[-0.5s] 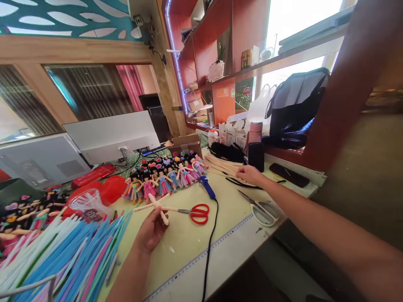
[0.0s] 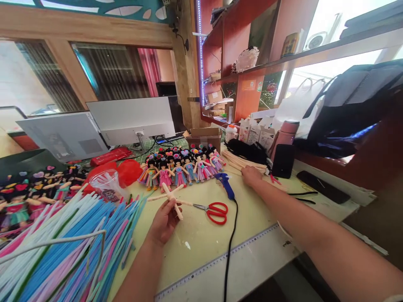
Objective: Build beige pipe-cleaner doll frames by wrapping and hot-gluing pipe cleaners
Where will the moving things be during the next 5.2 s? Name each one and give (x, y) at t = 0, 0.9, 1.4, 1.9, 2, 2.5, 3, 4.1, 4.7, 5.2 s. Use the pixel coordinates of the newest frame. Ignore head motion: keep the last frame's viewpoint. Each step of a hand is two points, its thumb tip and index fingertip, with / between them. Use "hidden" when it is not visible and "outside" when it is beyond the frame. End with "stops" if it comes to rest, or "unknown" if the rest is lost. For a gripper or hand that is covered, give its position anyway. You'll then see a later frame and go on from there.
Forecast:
beige pipe-cleaner doll frame: (171, 196) (161, 197) (159, 196) (163, 196) stops
long beige pipe cleaner: hidden (212, 192) (192, 245) stops
blue hot glue gun: (225, 183) (225, 183) (225, 183) (226, 181) (230, 180) (199, 186) (201, 188) (194, 198) stops
left hand: (175, 200)/(176, 200) (169, 196)/(168, 200) (167, 195)/(167, 197) (165, 193)/(170, 198) (165, 193)/(169, 199) (166, 194)/(169, 200) (167, 195)/(169, 200) stops
right hand: (245, 174)/(242, 174) (210, 194)/(214, 194) (219, 197)/(226, 202) (222, 185)/(226, 188) (223, 184)/(226, 186) (191, 194)/(197, 196) (192, 198)/(193, 199) (187, 206)/(188, 206) (186, 207)/(190, 207) (185, 207)/(191, 209)

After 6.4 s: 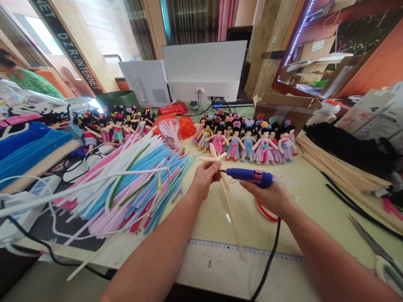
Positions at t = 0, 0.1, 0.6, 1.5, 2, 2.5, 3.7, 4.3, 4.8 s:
beige pipe-cleaner doll frame: (216, 159) (216, 160) (216, 160) (215, 158) (215, 159) (210, 158) (206, 157) (207, 157) (215, 168)
long beige pipe cleaner: (232, 217) (232, 217) (232, 217) (232, 217) (232, 217) (232, 217) (234, 215) (263, 155) (236, 173)
blue hot glue gun: (254, 177) (254, 177) (255, 177) (255, 176) (255, 176) (274, 167) (304, 180) stops
left hand: (224, 161)/(219, 167) (224, 161)/(219, 167) (223, 160)/(219, 167) (222, 160)/(218, 165) (223, 160)/(218, 165) (219, 158)/(213, 163) (214, 157)/(208, 161) (215, 157)/(209, 163) (221, 160)/(216, 166)
right hand: (241, 181)/(245, 184) (241, 181)/(245, 183) (241, 181)/(246, 184) (241, 180)/(245, 183) (241, 179)/(245, 183) (259, 170)/(262, 174) (226, 184)/(226, 186) (260, 161)/(260, 161) (242, 176)/(237, 175)

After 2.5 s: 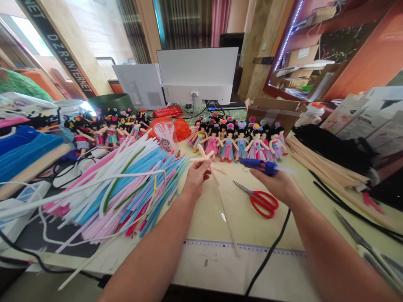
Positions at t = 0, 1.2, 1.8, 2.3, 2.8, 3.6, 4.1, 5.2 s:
beige pipe-cleaner doll frame: (205, 159) (201, 159) (202, 159) (210, 169) (216, 170) (217, 171) stops
long beige pipe cleaner: (225, 215) (227, 216) (248, 157) (226, 175) (233, 177) (225, 178) (224, 179) (240, 171)
blue hot glue gun: (264, 166) (293, 178) stops
left hand: (214, 159)/(208, 164) (209, 158)/(203, 163) (210, 158)/(204, 165) (215, 161)/(211, 167) (221, 163)/(217, 168) (225, 167)/(218, 175) (225, 167)/(220, 176) (227, 171)/(216, 164)
right hand: (252, 170)/(254, 174) (221, 185)/(221, 186) (251, 161)/(251, 161) (235, 176)/(230, 175) (238, 175)/(234, 177) (236, 179)/(224, 178) (235, 181)/(219, 179) (235, 172)/(235, 174)

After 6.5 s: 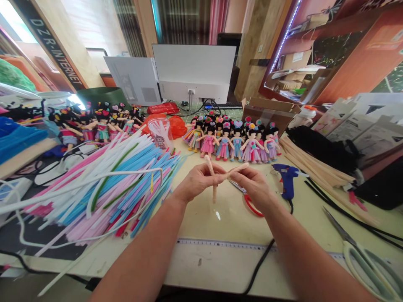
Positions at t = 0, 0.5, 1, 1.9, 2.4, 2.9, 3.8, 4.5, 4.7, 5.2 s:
beige pipe-cleaner doll frame: (213, 174) (216, 173) (223, 173) (223, 174) (225, 171) (225, 171) (218, 171) (215, 173) stops
long beige pipe cleaner: (241, 168) (242, 166) (238, 174) (237, 174) (242, 169) (245, 168) (241, 166) (230, 170) (232, 167) (259, 191)
left hand: (227, 179)/(226, 176) (226, 174)/(217, 166) (227, 166)/(226, 180) (228, 173)/(223, 176) (232, 172)/(225, 178) (231, 171)/(227, 179) (227, 173)/(225, 170) (220, 175)/(220, 174) (219, 175)/(218, 172) (219, 174)/(216, 173)

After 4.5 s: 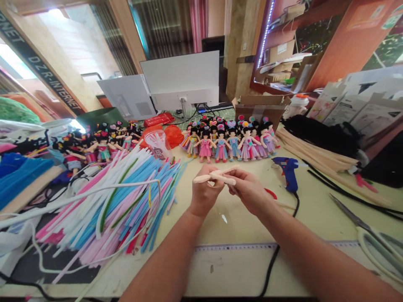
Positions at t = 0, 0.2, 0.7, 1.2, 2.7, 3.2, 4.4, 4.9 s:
long beige pipe cleaner: (227, 172) (229, 169) (260, 189) (261, 188) (273, 192) (250, 193) (239, 174) (234, 172)
left hand: (220, 178)/(219, 177) (218, 178)/(217, 176) (219, 177)/(215, 176) (220, 176)/(215, 175) (225, 183)/(223, 180) (230, 187)/(228, 182) (220, 178)/(219, 174) (221, 178)/(222, 176)
right hand: (221, 177)/(224, 179) (220, 178)/(220, 178) (225, 182)/(222, 179) (226, 179)/(221, 180) (229, 176)/(229, 182) (233, 182)/(237, 182) (223, 178)/(222, 182) (225, 174)/(228, 181)

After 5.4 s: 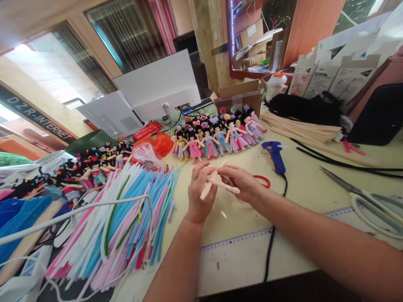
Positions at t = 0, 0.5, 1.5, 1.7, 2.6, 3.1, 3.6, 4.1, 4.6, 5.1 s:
beige pipe-cleaner doll frame: (214, 179) (209, 179) (211, 178) (212, 177) (205, 176) (203, 175) (211, 179) (210, 181) (207, 179) (212, 179)
long beige pipe cleaner: (227, 168) (223, 162) (224, 163) (226, 161) (225, 163) (225, 165) (237, 192) (257, 204) (252, 204) (253, 212)
left hand: (215, 178)/(213, 168) (212, 172)/(215, 174) (216, 175)/(214, 180) (213, 177)/(211, 171) (213, 172)/(211, 180) (215, 175)/(211, 174) (214, 177)/(217, 175) (198, 167)/(215, 177) (216, 176)/(211, 178) (214, 177)/(215, 180)

